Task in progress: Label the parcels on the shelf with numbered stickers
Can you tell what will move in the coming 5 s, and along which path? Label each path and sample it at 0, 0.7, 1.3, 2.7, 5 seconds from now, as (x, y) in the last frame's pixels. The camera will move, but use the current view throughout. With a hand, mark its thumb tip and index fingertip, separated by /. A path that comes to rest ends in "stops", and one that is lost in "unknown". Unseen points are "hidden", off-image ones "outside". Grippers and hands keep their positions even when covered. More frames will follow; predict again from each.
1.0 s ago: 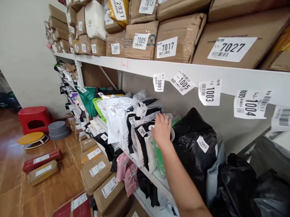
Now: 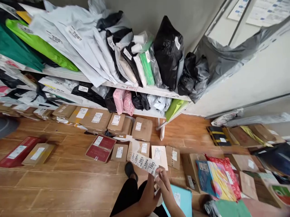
strip of numbered stickers: (145, 163) (148, 201) (135, 191) (132, 191) (162, 190)
left hand: (163, 190)/(157, 169) (145, 189)/(145, 185) (132, 174)/(139, 178) (133, 156)/(139, 155) (162, 190)/(165, 168)
right hand: (158, 177)/(157, 173) (149, 198)/(154, 183) (138, 194)/(136, 193) (138, 211)/(135, 215) outside

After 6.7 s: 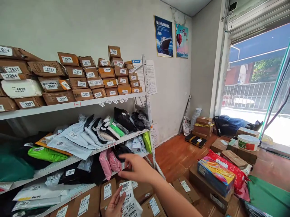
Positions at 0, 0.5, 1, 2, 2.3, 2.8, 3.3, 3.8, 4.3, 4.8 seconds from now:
strip of numbered stickers: (129, 200) (140, 202) outside (177, 215) outside outside outside outside outside outside
left hand: (126, 193)/(123, 187) (139, 199)/(137, 187) outside/(137, 212) outside/(169, 203) outside/(173, 207) outside outside/(167, 210) outside/(165, 207) (172, 213)/(162, 203) (170, 208)/(156, 198)
right hand: (120, 176)/(118, 157) (144, 200)/(143, 197) outside (183, 216)/(180, 215) outside outside outside outside outside outside

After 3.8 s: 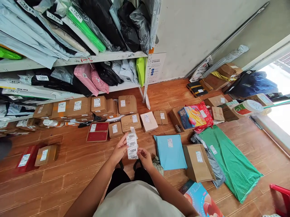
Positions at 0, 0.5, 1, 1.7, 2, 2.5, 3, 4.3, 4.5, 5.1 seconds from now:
strip of numbered stickers: (132, 146) (130, 146) (130, 146) (126, 137) (122, 128) (128, 124) (140, 128) (150, 131) stops
sticker numbered 1003: hidden hidden hidden hidden (124, 122) (135, 124) (141, 125) (158, 122) (158, 122) hidden
sticker numbered 1004: hidden hidden hidden hidden hidden hidden (140, 128) (151, 127) stops
sticker numbered 1005: hidden hidden hidden hidden hidden hidden (139, 130) (151, 130) stops
left hand: (130, 145)/(128, 132) (129, 141)/(126, 130) (129, 138)/(121, 125) (125, 132)/(127, 125) (120, 128)/(124, 123) (128, 126)/(129, 127) (141, 124)/(142, 127) (151, 128)/(151, 129) stops
right hand: (137, 152)/(136, 150) (137, 155)/(136, 153) (136, 158)/(137, 157) (129, 134)/(128, 134) (126, 123)/(128, 123) (129, 126)/(130, 126) (142, 125)/(143, 125) (161, 120)/(159, 122) (161, 121)/(160, 123) (161, 123)/(162, 124)

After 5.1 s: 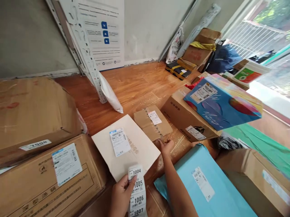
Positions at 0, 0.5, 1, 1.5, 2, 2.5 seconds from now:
strip of numbered stickers: (138, 192) (137, 206) outside outside outside outside
sticker numbered 1004: (136, 172) (134, 191) (127, 204) (127, 207) (146, 175) hidden
sticker numbered 1005: (138, 185) (138, 209) outside outside outside outside
sticker numbered 1006: (138, 200) outside outside outside outside outside
left hand: (136, 177)/(137, 180) (137, 192)/(141, 188) (126, 216)/(133, 202) (127, 214)/(131, 206) outside outside
right hand: (158, 137)/(161, 139) (136, 185)/(135, 182) (130, 206)/(133, 195) (133, 208)/(134, 204) (143, 177)/(147, 173) outside

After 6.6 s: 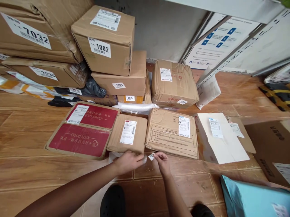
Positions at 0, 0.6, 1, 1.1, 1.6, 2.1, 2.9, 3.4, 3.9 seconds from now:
strip of numbered stickers: (138, 160) (120, 199) (115, 191) (114, 192) (117, 174) (116, 172) (114, 179) (114, 178) hidden
sticker numbered 1006: (152, 156) (131, 160) (137, 152) (136, 152) hidden hidden hidden hidden hidden
sticker numbered 1007: hidden hidden hidden hidden (119, 162) (116, 160) (113, 168) (112, 165) hidden
left hand: (138, 162)/(141, 163) (121, 211)/(114, 208) (119, 208)/(112, 203) (116, 206)/(115, 202) (108, 160)/(116, 159) (111, 159)/(113, 158) (112, 170)/(114, 168) (110, 165)/(109, 166) (106, 152)/(107, 153)
right hand: (153, 153)/(155, 154) (133, 160)/(135, 160) (138, 152)/(142, 157) (139, 152)/(142, 156) (120, 166)/(119, 166) (117, 160)/(116, 161) (115, 168)/(115, 168) (113, 168)/(119, 172) unknown

